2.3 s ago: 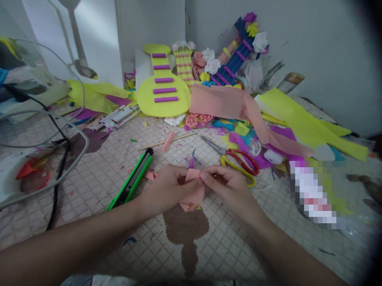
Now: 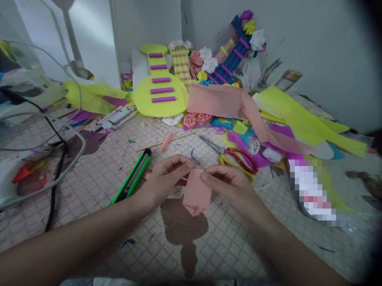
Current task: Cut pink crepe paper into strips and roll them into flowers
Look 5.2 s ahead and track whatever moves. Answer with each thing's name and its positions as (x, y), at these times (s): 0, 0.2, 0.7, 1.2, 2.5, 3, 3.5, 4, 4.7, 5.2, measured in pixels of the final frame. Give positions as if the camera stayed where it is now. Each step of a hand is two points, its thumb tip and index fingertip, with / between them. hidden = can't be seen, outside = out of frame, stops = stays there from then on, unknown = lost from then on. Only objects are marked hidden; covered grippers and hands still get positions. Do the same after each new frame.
small folded pink crepe paper piece: (197, 191) (198, 192) (197, 194) (194, 195) (194, 193) (194, 195) (195, 195) (197, 193) (201, 181) (194, 175)
left hand: (195, 165)/(192, 170) (199, 167)/(194, 174) (203, 175)/(196, 177) (200, 174)/(195, 178) (201, 178)/(197, 181) (200, 178)/(198, 183) (200, 177)/(197, 183) (201, 176)/(197, 182) (200, 172)/(195, 186) (195, 169)/(188, 181)
right hand: (201, 176)/(199, 180) (201, 176)/(199, 180) (200, 177)/(197, 181) (200, 179)/(197, 180) (202, 175)/(199, 179) (202, 175)/(199, 179) (201, 175)/(198, 180) (203, 173)/(201, 177) (212, 162)/(210, 165) (210, 169)/(203, 170)

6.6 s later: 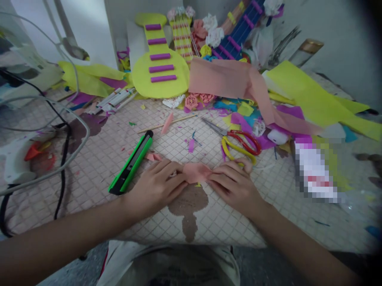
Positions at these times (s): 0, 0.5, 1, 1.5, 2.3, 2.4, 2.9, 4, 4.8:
left hand: (186, 183)/(187, 181) (188, 184)/(188, 180) (188, 181)/(191, 181) (187, 177)/(186, 180) (186, 177)/(185, 181) (188, 177)/(183, 181) (187, 176)/(180, 180) (185, 174)/(177, 179) (180, 175)/(174, 179)
right hand: (210, 179)/(208, 182) (209, 178)/(207, 178) (209, 177)/(207, 177) (207, 175)/(209, 178) (208, 175)/(209, 178) (207, 174)/(209, 178) (206, 173)/(208, 179) (205, 181)/(195, 180) (218, 167)/(208, 163)

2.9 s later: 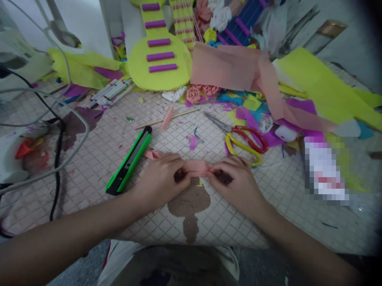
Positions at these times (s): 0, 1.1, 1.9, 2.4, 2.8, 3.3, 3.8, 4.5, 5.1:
small folded pink crepe paper piece: (196, 168) (198, 168) (198, 169) (202, 179) (200, 166) (189, 167) (190, 178) stops
left hand: (188, 175)/(180, 180) (186, 174)/(177, 179) (181, 174)/(174, 179) (177, 167)/(172, 170) (193, 157)/(198, 159) (200, 158)/(204, 162) (172, 190)/(180, 187) (180, 189)/(187, 186) (185, 189)/(189, 181)
right hand: (209, 172)/(211, 178) (207, 181)/(197, 180) (222, 167)/(211, 163) (191, 166)/(191, 171) (208, 146)/(207, 153) (210, 163)/(206, 162) (209, 179)/(207, 182) stops

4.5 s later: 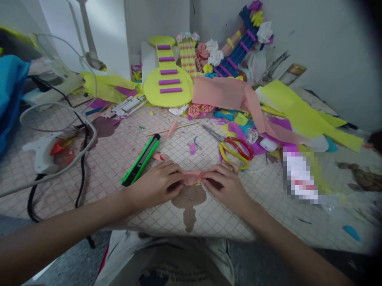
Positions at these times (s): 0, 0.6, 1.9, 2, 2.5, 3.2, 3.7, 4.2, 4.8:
left hand: (182, 185)/(188, 182) (186, 184)/(189, 179) (185, 183)/(192, 175) (185, 182)/(194, 175) (186, 182)/(187, 180) (185, 180)/(181, 183) (184, 179)/(180, 183) (183, 178)/(175, 182) (182, 178)/(175, 181)
right hand: (205, 179)/(201, 180) (203, 179)/(202, 181) (203, 180)/(202, 182) (203, 180)/(202, 182) (203, 180)/(201, 182) (200, 179)/(202, 182) (201, 179)/(202, 182) (201, 178)/(203, 182) (198, 185)/(187, 184)

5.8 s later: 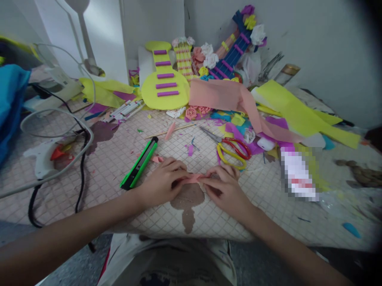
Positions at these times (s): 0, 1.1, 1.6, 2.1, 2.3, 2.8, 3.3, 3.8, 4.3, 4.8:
small folded pink crepe paper piece: (193, 178) (192, 178) (191, 178) (191, 176) (190, 176) (190, 178) (190, 131) (190, 137) (188, 141) (189, 143)
left hand: (184, 181)/(194, 179) (186, 181)/(194, 180) (187, 182)/(192, 182) (185, 178)/(189, 176) (185, 178)/(190, 176) (185, 181)/(189, 180) (191, 136)/(191, 135) (187, 140)/(186, 140) (186, 143)/(184, 139) (186, 145)/(186, 142)
right hand: (206, 183)/(197, 182) (199, 173)/(195, 174) (199, 183)/(193, 184) (198, 176)/(195, 177) (199, 176)/(196, 176) (198, 178)/(197, 177) (195, 135)/(194, 133) (196, 139)/(196, 139) (196, 145)/(195, 142) (197, 144)/(197, 141)

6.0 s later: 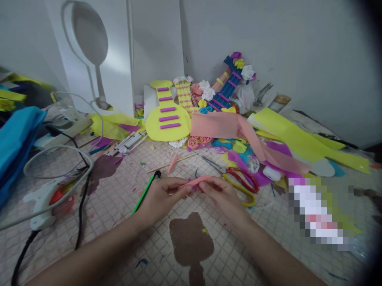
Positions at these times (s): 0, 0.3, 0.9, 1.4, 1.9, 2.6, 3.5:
small folded pink crepe paper piece: (197, 181) (203, 175) (205, 175) (198, 186) (195, 190) stops
narrow rolled pink crepe paper strip: (173, 164) (173, 164) (176, 153) (189, 176) (189, 190) stops
left hand: (191, 187)/(193, 191) (162, 158)/(163, 160) (180, 157)/(173, 165) (193, 176)/(196, 171) (195, 182)/(195, 184) (196, 188)/(197, 188) (194, 187)/(195, 187)
right hand: (200, 183)/(197, 184) (209, 176)/(207, 179) (209, 175)/(209, 179) (203, 185)/(202, 188) (199, 187)/(198, 190) (200, 185)/(201, 190) (197, 188)/(197, 190)

